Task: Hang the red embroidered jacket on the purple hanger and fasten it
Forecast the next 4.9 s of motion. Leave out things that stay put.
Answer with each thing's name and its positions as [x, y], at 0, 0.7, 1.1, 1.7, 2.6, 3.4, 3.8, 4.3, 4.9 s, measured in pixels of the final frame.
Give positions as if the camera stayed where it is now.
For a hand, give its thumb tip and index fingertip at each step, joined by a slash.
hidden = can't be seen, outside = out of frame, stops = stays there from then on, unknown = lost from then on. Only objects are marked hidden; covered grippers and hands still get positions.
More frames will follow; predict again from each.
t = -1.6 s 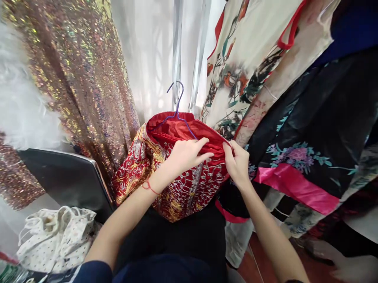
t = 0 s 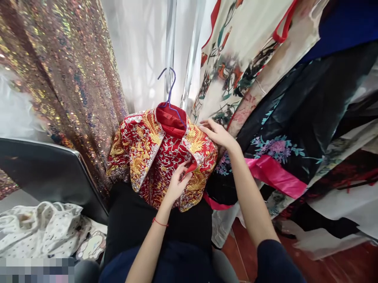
red embroidered jacket: [165, 156] [166, 157] [166, 155] [166, 158] [172, 155] [174, 151] [172, 149] [174, 146] [175, 144]
left hand: [191, 173]/[192, 175] [173, 169]/[173, 170] [167, 178]/[169, 178] [161, 177]/[159, 179] [165, 176]/[165, 180] [168, 180]/[168, 182] [153, 190]/[154, 190] [163, 190]/[165, 191] [167, 194]/[167, 193]
right hand: [201, 128]/[199, 128] [197, 144]/[206, 148] [214, 149]/[218, 157] [210, 156]/[213, 159] [181, 151]/[185, 135] [191, 165]/[190, 159] [177, 192]/[176, 193] [174, 193]/[171, 194] [174, 193]/[171, 193]

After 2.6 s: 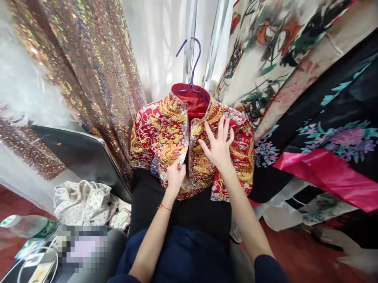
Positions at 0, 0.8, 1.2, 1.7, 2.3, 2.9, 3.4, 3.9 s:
red embroidered jacket: [189, 143] [192, 139] [190, 137] [191, 134] [192, 132] [192, 131] [187, 129] [187, 133]
left hand: [181, 165]/[182, 169] [185, 168]/[184, 170] [169, 176]/[170, 177] [179, 178]/[181, 178] [183, 181]/[183, 181] [184, 179]/[186, 179] [181, 176]/[183, 178] [173, 181]/[175, 181]
right hand: [200, 139]/[205, 121] [210, 154]/[209, 148] [194, 180]/[192, 181] [190, 181]/[187, 181] [190, 181]/[187, 181] [190, 180]/[187, 180] [186, 178]/[184, 177] [178, 182]/[176, 182]

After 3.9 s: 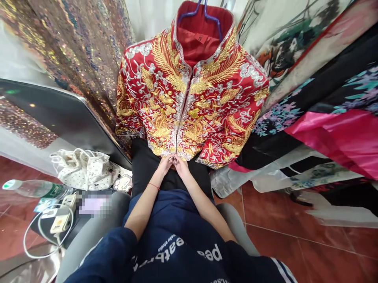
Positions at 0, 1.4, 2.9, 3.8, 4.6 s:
red embroidered jacket: [188, 98] [188, 100] [188, 97] [188, 98] [182, 89]
right hand: [177, 152]/[174, 152] [172, 156]/[171, 157] [173, 128]/[173, 136] [180, 76]/[171, 85] [221, 67]/[235, 50]

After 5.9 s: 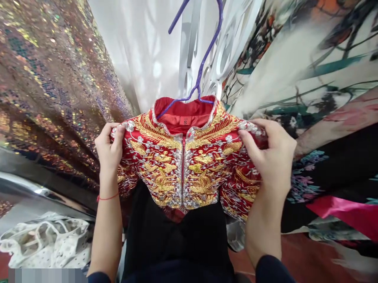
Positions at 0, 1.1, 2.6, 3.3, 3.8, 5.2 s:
red embroidered jacket: [184, 159] [178, 164] [184, 164] [182, 168] [184, 166] [188, 157]
left hand: [121, 127]/[122, 130] [139, 143]/[120, 135] [172, 162]/[175, 154] [170, 152]/[165, 138] [181, 150]/[175, 161] [168, 193]/[169, 193]
right hand: [241, 132]/[244, 124] [227, 132]/[230, 135] [175, 161]/[174, 160] [177, 145]/[174, 160] [178, 160]/[177, 171] [170, 198]/[172, 195]

